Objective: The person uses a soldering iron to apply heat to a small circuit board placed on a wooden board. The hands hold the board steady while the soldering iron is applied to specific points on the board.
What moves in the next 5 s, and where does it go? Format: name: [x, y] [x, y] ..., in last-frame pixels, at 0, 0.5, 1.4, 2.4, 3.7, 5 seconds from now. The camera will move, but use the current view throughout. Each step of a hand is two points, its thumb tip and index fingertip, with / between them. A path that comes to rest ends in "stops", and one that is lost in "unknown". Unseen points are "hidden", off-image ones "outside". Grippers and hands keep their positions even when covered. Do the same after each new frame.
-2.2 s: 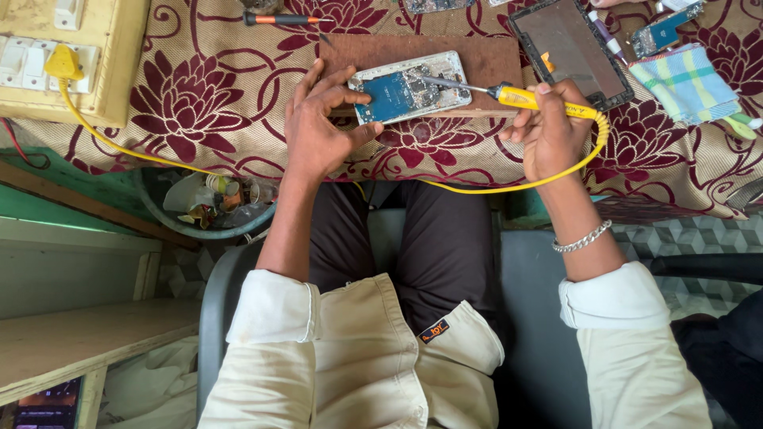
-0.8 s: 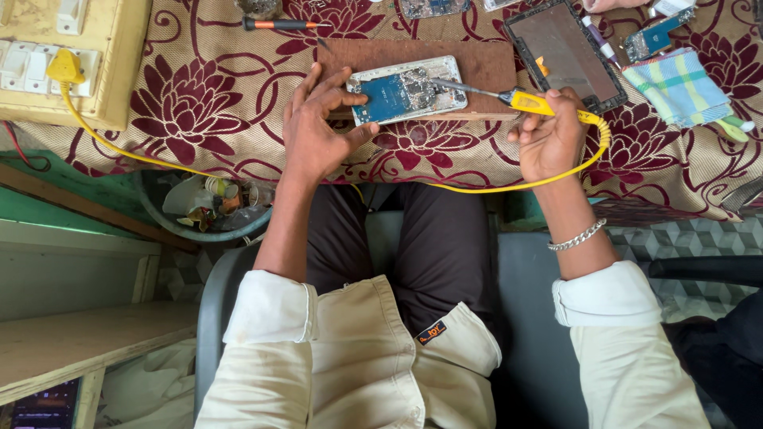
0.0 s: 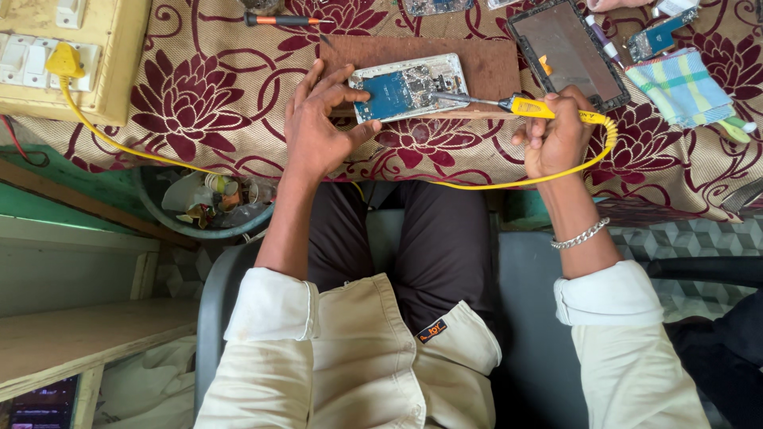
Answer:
yellow soldering iron: [527, 107] [525, 111] [523, 113] [509, 129] [517, 120] [516, 120]
right hand: [554, 95]/[553, 108] [549, 100]/[558, 119] [536, 109]/[542, 117] [509, 138]/[520, 135] [535, 109]/[540, 127] [536, 107]/[543, 126]

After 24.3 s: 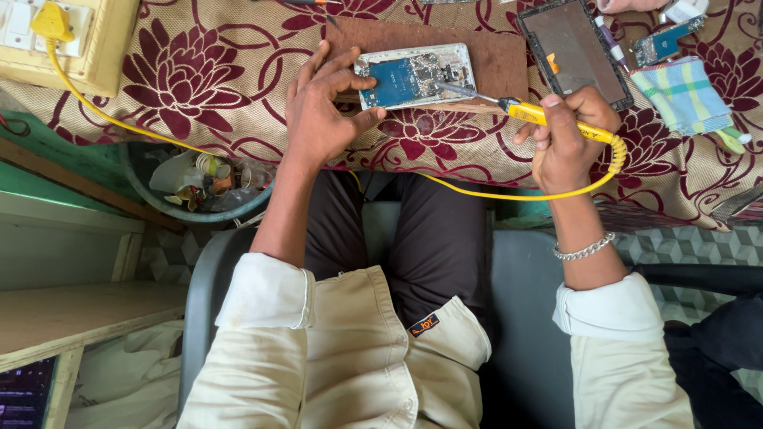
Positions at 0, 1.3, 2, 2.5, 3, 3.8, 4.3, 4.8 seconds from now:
yellow soldering iron: [529, 113] [531, 108] [524, 112] [520, 118] [529, 105] [542, 81] [533, 110] [523, 118]
opened white phone with blue circuit board: [415, 77] [416, 76] [417, 76] [416, 75] [420, 72] stops
left hand: [383, 119]/[372, 85] [386, 119]/[373, 86] [387, 115]/[370, 83] [388, 115]/[368, 81] [390, 112]/[373, 79] [396, 116]/[377, 63] [398, 107]/[377, 63] [400, 108]/[380, 63]
right hand: [554, 98]/[558, 124] [555, 95]/[557, 112] [549, 99]/[557, 127] [539, 106]/[545, 134] [584, 89]/[545, 99] [580, 86]/[547, 74] [551, 108]/[537, 99] [535, 119]/[524, 108]

